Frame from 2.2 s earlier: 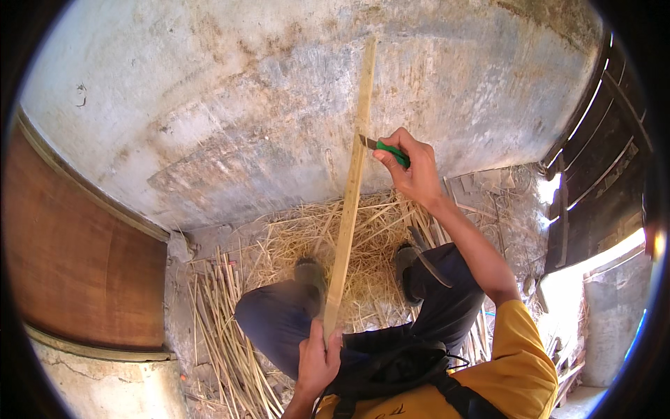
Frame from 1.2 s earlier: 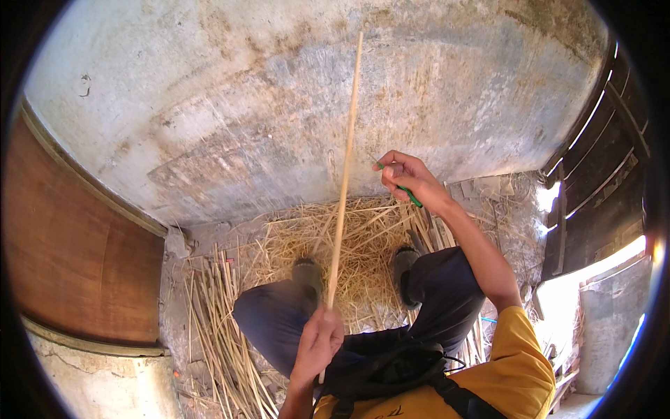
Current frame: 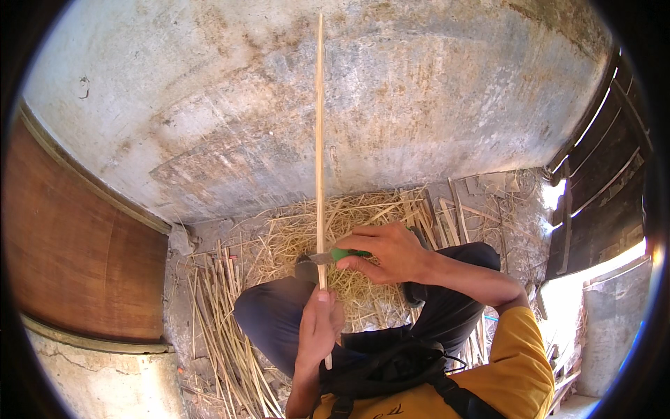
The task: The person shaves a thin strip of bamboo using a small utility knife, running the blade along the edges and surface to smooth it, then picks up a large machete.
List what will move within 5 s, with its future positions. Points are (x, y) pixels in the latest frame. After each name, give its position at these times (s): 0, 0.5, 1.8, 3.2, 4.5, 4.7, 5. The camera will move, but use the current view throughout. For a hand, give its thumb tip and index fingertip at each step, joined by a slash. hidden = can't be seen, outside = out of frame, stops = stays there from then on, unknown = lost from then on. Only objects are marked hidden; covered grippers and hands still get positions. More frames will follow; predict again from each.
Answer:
long thin bamboo strip: (319, 189) (317, 189) (346, 204) (341, 211) (368, 191) (372, 188) (378, 188)
green utility knife: (340, 255) (338, 253) (368, 173) (368, 206) (401, 173) (407, 169) (410, 166)
left hand: (320, 289)/(333, 306) (321, 291)/(335, 305) (333, 315)/(341, 329) (348, 309)/(343, 305) (336, 329)/(365, 330) (346, 327)/(375, 325) (363, 332)/(386, 323)
right hand: (340, 269)/(338, 250) (339, 266)/(340, 247) (366, 183)/(367, 173) (345, 216)/(344, 215) (376, 181)/(375, 174) (381, 174)/(379, 166) (386, 173)/(384, 162)

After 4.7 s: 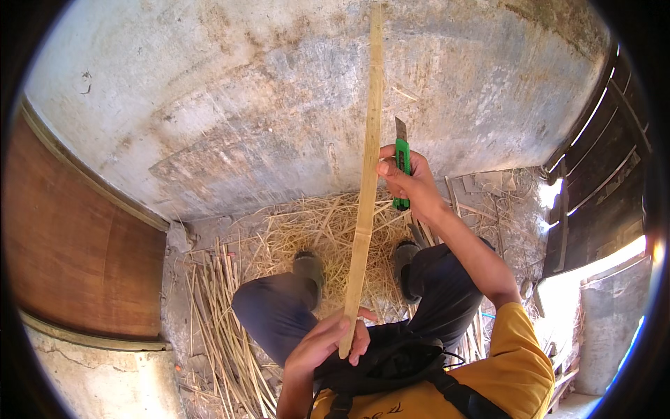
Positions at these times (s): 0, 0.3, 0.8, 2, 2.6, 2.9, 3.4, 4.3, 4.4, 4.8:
long thin bamboo strip: (370, 180) (375, 181) (377, 180) (362, 169) (323, 161) (324, 161) (322, 160) (348, 162) (350, 162) (338, 157)
green utility knife: (403, 162) (407, 160) (407, 160) (399, 162) (350, 257) (347, 259) (345, 247) (381, 198) (384, 192) (371, 218)
left hand: (344, 318)/(372, 316) (361, 322)/(383, 315) (364, 324)/(384, 315) (348, 306)/(357, 290) (345, 297)/(341, 297) (338, 294)/(338, 299) (337, 292)/(336, 299) (351, 290)/(345, 286) (352, 291)/(345, 287) (362, 293)/(343, 295)
right hand: (378, 167)/(376, 160) (383, 166)/(381, 156) (383, 166)/(381, 158) (383, 167)/(372, 162) (351, 273)/(348, 245) (348, 273)/(346, 247) (347, 261)/(347, 238) (353, 218)/(349, 206) (352, 215)/(349, 203) (366, 230)/(363, 213)

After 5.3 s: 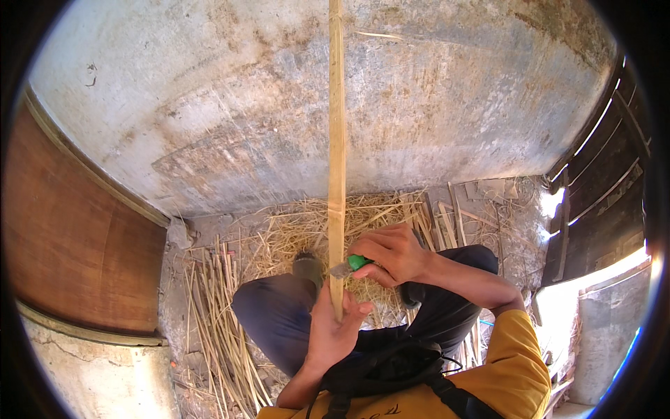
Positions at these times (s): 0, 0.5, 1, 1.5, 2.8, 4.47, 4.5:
long thin bamboo strip: (337, 160) (338, 160) (379, 164) (329, 158) (346, 168) (316, 153) (316, 153)
green utility knife: (356, 262) (356, 255) (411, 150) (365, 250) (372, 270) (354, 254) (354, 253)
left hand: (369, 301)/(350, 285) (370, 302)/(349, 303) (383, 326)/(369, 317) (382, 300)/(348, 295) (360, 300)/(365, 296) (353, 298)/(359, 289) (353, 298)/(359, 290)
right hand: (352, 281)/(353, 254) (351, 270)/(356, 245) (415, 154)/(404, 160) (360, 269)/(357, 244) (374, 290)/(366, 265) (348, 272)/(357, 250) (348, 272)/(357, 250)

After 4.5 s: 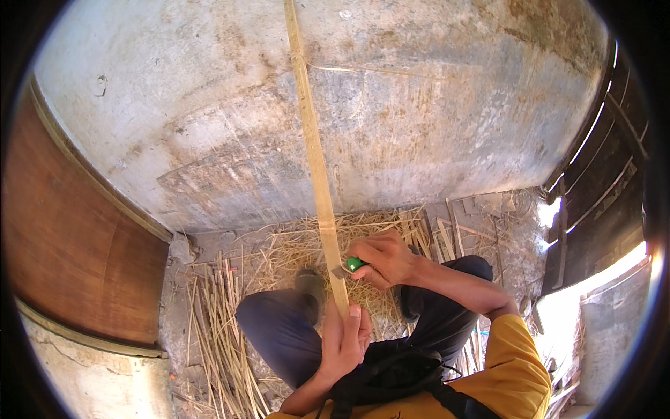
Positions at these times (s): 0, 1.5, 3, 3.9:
long thin bamboo strip: (318, 171) (333, 171) (304, 190) (297, 186)
green utility knife: (354, 264) (364, 269) (437, 173) (458, 309)
large machete: hidden hidden (414, 252) (429, 276)
left hand: (354, 305)/(359, 298) (361, 303)/(365, 310) (342, 320)/(327, 320) (336, 337)/(326, 337)
right hand: (349, 280)/(357, 261) (362, 293)/(361, 267) (435, 188)/(435, 180) (436, 307)/(445, 300)

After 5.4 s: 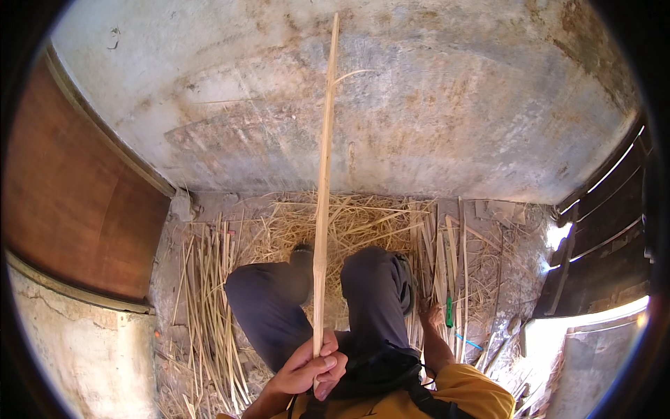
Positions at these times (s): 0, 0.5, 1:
large machete: (421, 278) (434, 256) (411, 193)
right hand: (421, 308)/(437, 302) (436, 291)/(435, 294) (451, 301)/(457, 285)

